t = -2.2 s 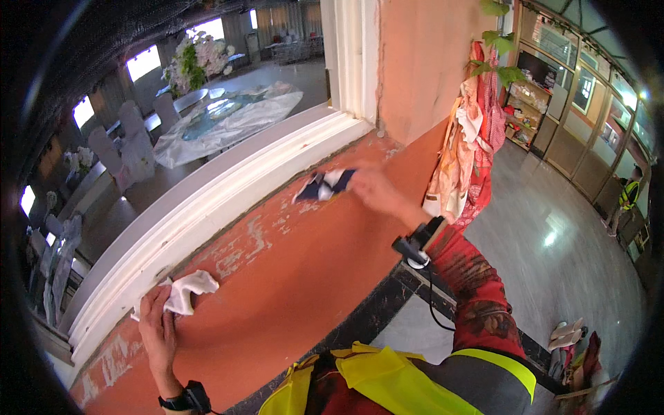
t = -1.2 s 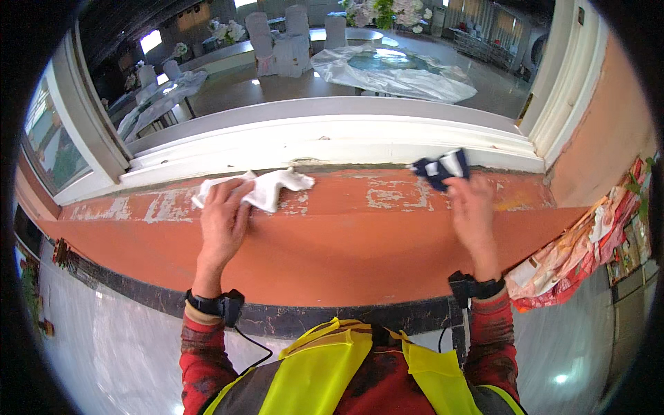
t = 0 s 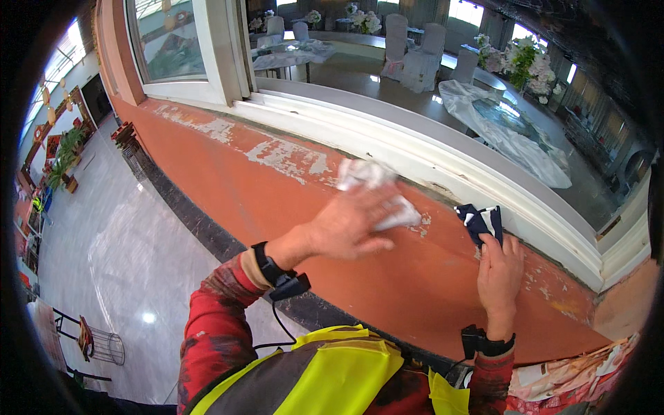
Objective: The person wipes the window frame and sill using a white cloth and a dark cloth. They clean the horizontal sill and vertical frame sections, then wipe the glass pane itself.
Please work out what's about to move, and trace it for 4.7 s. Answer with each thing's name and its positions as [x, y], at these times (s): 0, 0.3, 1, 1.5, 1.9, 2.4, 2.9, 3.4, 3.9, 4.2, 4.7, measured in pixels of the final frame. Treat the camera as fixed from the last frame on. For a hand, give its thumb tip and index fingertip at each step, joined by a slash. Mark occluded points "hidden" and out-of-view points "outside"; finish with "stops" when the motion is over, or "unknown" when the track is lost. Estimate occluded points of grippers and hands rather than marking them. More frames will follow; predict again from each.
white cloth: [376, 190] [261, 137] [423, 208] [452, 225] [457, 219] [248, 127] [428, 210] [419, 215] [417, 213] [358, 141] [470, 175]
navy cloth with white stripes: [480, 223] [480, 224] [453, 207] [574, 276] [497, 240] [505, 245] [457, 216] [576, 278] [546, 271] [584, 287] [561, 271]
left hand: [380, 232]/[391, 197] [259, 144]/[261, 133] [411, 252]/[433, 219] [433, 258]/[463, 238] [430, 247]/[454, 226] [258, 132]/[254, 128] [413, 245]/[433, 224] [403, 236]/[422, 220] [395, 229]/[416, 218] [347, 142]/[353, 132] [447, 195]/[472, 171]
right hand: [488, 248]/[487, 237] [486, 251]/[486, 238] [446, 245]/[449, 231] [572, 288]/[567, 288] [496, 270]/[501, 253] [512, 269]/[513, 258] [458, 254]/[460, 232] [567, 289]/[565, 287] [548, 294]/[546, 290] [579, 302]/[580, 293] [559, 284]/[559, 279]

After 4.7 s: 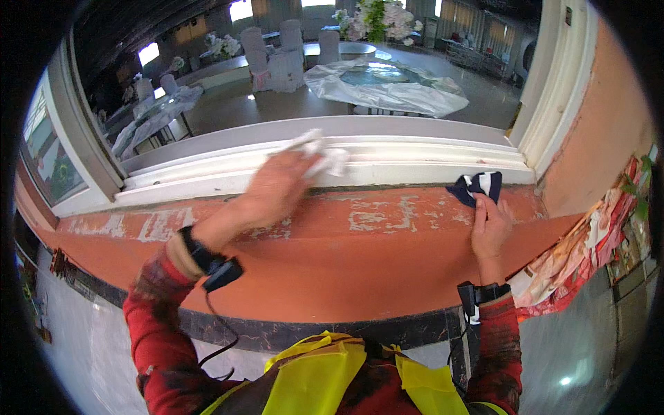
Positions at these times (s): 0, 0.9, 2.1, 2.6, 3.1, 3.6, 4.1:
white cloth: [319, 155] [307, 159] [264, 143] [269, 147] [261, 148] [291, 147] [139, 169]
navy cloth with white stripes: [476, 188] [478, 188] [314, 141] [343, 142] [499, 145] [508, 146] [510, 148]
left hand: [306, 185]/[319, 151] [283, 183]/[302, 159] [262, 165]/[273, 146] [260, 163]/[265, 141] [253, 153]/[254, 146] [284, 155]/[285, 145] [142, 169]/[144, 168]
right hand: [481, 201]/[478, 196] [484, 206]/[481, 197] [338, 164]/[321, 146] [355, 154]/[349, 144] [511, 156]/[501, 147] [522, 152]/[515, 144] [520, 156]/[513, 145]

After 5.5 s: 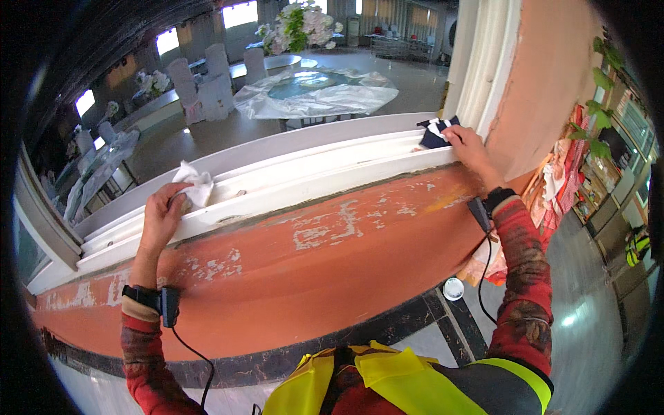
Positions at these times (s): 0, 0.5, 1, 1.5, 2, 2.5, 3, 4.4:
white cloth: [193, 184] [152, 210] [90, 236] [105, 228] [256, 177] [305, 163] [249, 172] [279, 158]
navy cloth with white stripes: [438, 132] [236, 179] [160, 210] [322, 161] [434, 140] [390, 148] [322, 159] [419, 131]
left hand: [181, 198]/[188, 189] [148, 230]/[150, 222] [89, 246]/[90, 244] [108, 243]/[108, 240] [227, 220]/[244, 187] [293, 188]/[302, 171] [241, 198]/[248, 185] [280, 178]/[283, 165]
right hand: [446, 133]/[444, 133] [257, 211]/[250, 187] [168, 238]/[146, 225] [319, 183]/[319, 176] [432, 142]/[431, 142] [406, 148]/[400, 150] [336, 175]/[320, 167] [421, 126]/[426, 130]

